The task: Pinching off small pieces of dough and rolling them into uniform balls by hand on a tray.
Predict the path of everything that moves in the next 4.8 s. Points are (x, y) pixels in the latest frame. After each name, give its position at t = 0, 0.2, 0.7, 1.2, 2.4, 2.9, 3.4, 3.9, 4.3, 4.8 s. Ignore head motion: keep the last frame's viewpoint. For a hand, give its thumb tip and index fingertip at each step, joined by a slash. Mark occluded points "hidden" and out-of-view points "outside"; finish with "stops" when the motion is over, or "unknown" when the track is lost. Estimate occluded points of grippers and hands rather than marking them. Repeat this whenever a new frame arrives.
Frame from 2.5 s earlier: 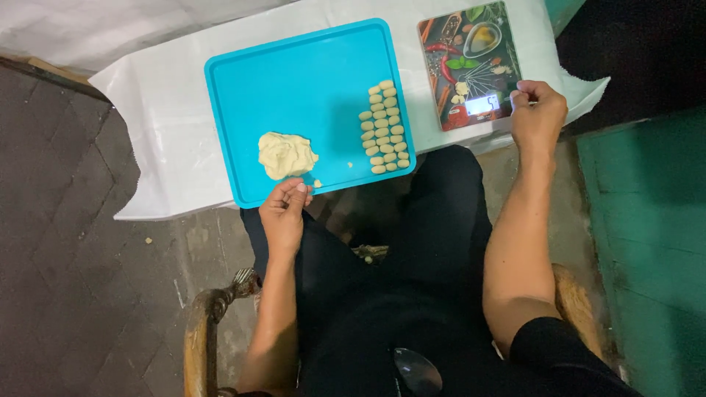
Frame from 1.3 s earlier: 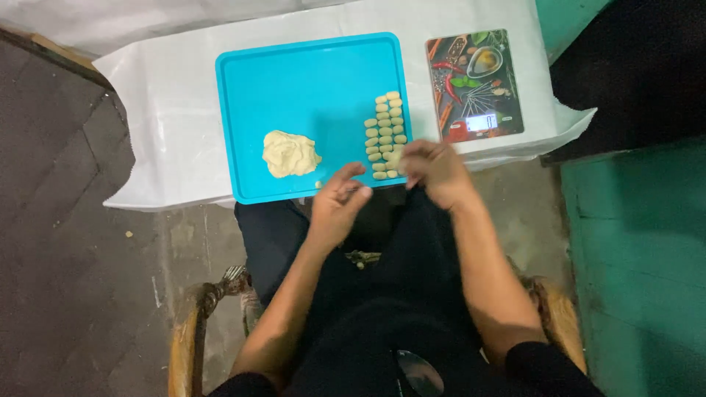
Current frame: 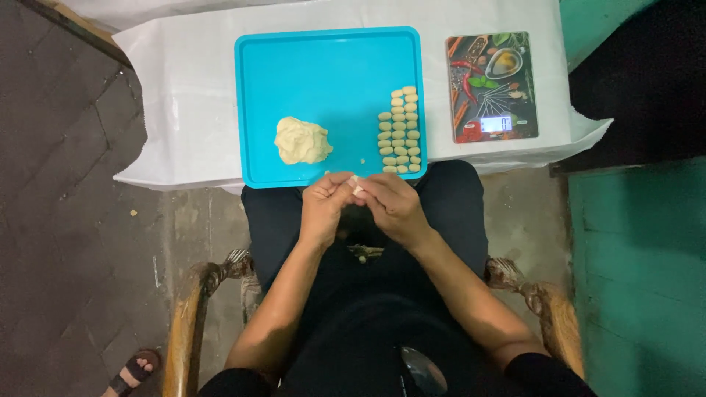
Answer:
left hand: (351, 180)/(354, 173) (358, 181)/(360, 173) (356, 180)/(359, 175) (363, 189)/(352, 174) (359, 182)/(363, 180) (358, 183)/(365, 177) (362, 186)/(356, 175) (354, 180)/(357, 185) (366, 188)/(366, 176) (350, 181)/(355, 183)
right hand: (358, 192)/(359, 181) (364, 186)/(361, 179) (363, 185)/(360, 180) (362, 192)/(360, 190) (370, 182)/(368, 181) (366, 187)/(363, 184) (362, 189)/(360, 185) (362, 194)/(363, 185) (369, 199)/(374, 184) (358, 200)/(359, 183)

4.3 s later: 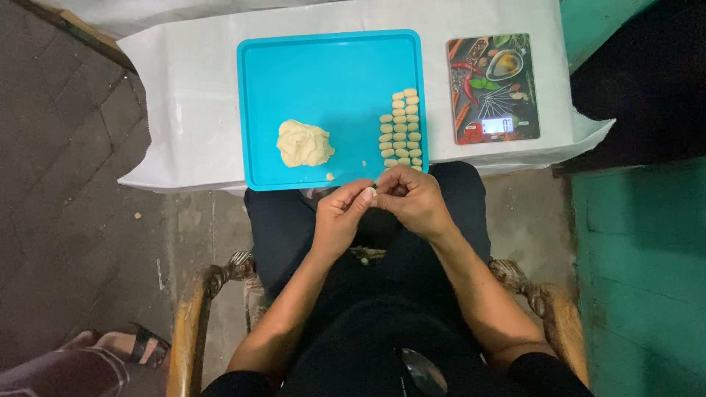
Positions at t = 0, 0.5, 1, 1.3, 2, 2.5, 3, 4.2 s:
left hand: (368, 190)/(368, 179) (352, 183)/(356, 185) (364, 188)/(364, 185) (366, 189)/(366, 183) (366, 196)/(366, 176) (369, 193)/(368, 191) (361, 209)/(350, 164) (338, 231)/(341, 143)
right hand: (371, 201)/(376, 186) (359, 202)/(360, 186) (362, 202)/(364, 186) (364, 197)/(364, 193) (367, 208)/(368, 199) (381, 182)/(380, 152) (359, 217)/(361, 152) (383, 222)/(382, 145)

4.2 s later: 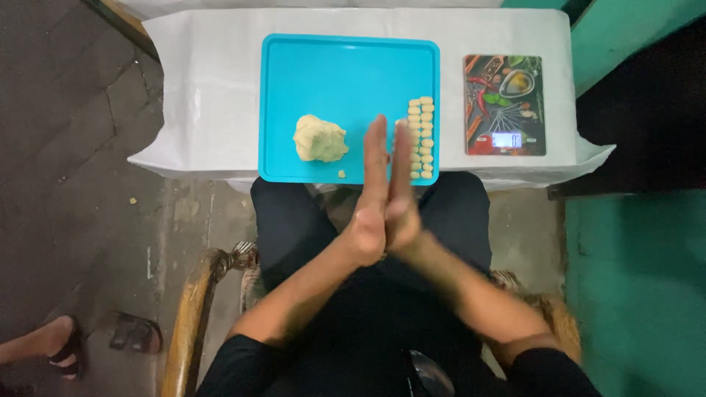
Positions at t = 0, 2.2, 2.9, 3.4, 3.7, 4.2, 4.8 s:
left hand: (363, 211)/(369, 130) (374, 190)/(380, 120) (360, 168)/(392, 139) (399, 200)/(375, 124) (395, 200)/(382, 117) (374, 168)/(373, 121) (320, 151)/(386, 141)
right hand: (406, 207)/(410, 135) (407, 216)/(419, 142) (432, 188)/(417, 128) (433, 201)/(418, 131) (421, 202)/(408, 135) (397, 208)/(412, 138) (315, 249)/(317, 163)

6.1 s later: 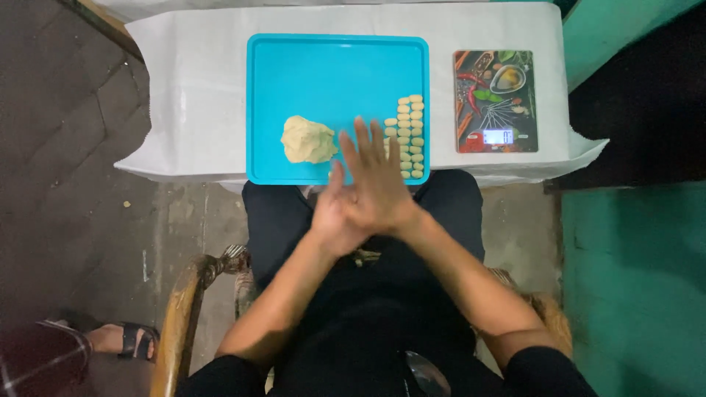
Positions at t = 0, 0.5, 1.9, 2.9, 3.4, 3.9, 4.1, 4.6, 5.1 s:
small dough piece: hidden (345, 204) (368, 200) (359, 184) (380, 199) (378, 199) (374, 188) stops
left hand: (329, 153)/(384, 172) (302, 151)/(349, 131) (315, 183)/(357, 144) (374, 181)/(368, 149) (380, 196)/(373, 150) (347, 178)/(370, 149) (358, 167)/(382, 160) (372, 190)/(367, 153) (369, 186)/(365, 156)
right hand: (328, 201)/(339, 136) (330, 208)/(337, 155) (355, 163)/(386, 113) (363, 215)/(365, 163) (388, 158)/(395, 114) (383, 140)/(400, 95) (412, 136)/(417, 94) (362, 216)/(359, 174) (360, 203)/(362, 172)

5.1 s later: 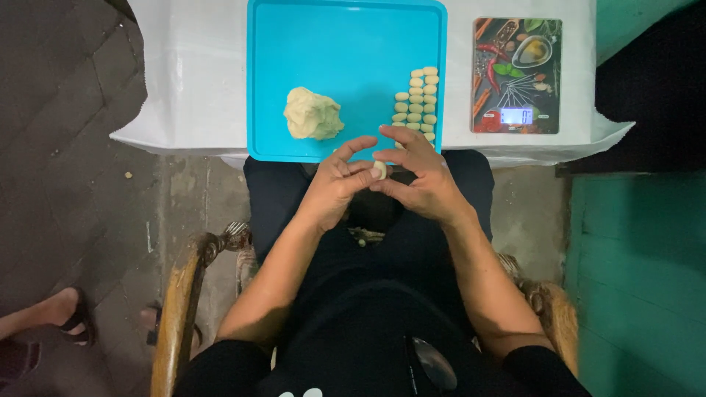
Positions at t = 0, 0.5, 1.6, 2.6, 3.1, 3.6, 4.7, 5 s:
small dough piece: (379, 170) (377, 173) (394, 87) stops
left hand: (379, 170)/(376, 136) (381, 171)/(374, 136) (394, 91)/(394, 79) (391, 77)/(399, 66) (305, 112)/(294, 93) (303, 114)/(294, 101) stops
right hand: (369, 186)/(373, 154) (365, 186)/(371, 156) (460, 137)/(481, 106) (466, 126)/(481, 101) (350, 139)/(356, 118) (321, 138)/(329, 127) (483, 92)/(498, 90) (506, 73)/(513, 79)

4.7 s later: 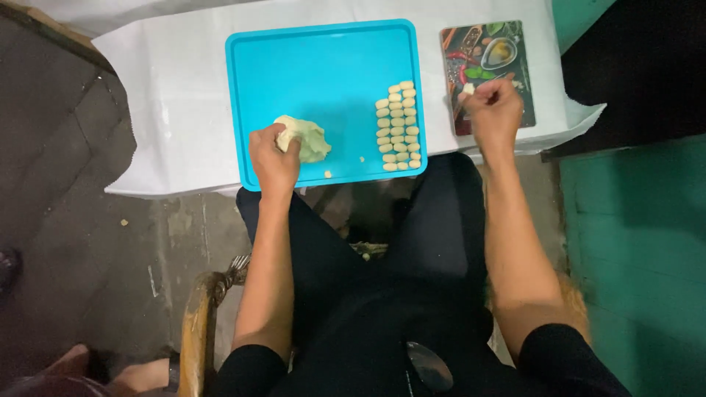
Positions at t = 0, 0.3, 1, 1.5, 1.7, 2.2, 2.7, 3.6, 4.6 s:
small dough piece: (469, 89) (472, 84) (474, 85) (474, 85) (474, 85) (474, 85) (474, 85) (405, 137) (369, 195)
left hand: (292, 137)/(282, 128) (293, 138)/(282, 128) (294, 156)/(284, 142) (333, 177)/(329, 167) (336, 178)/(333, 169) (329, 183)/(325, 172) (327, 186)/(321, 174) (358, 182)/(354, 166) (361, 188)/(361, 179)
right hand: (461, 96)/(475, 92) (481, 75)/(488, 80) (401, 178)/(404, 170) (399, 179)/(400, 171) (401, 176)/(402, 170) (490, 84)/(492, 92) (501, 74)/(506, 72) (407, 144)/(414, 132) (368, 208)/(368, 187)

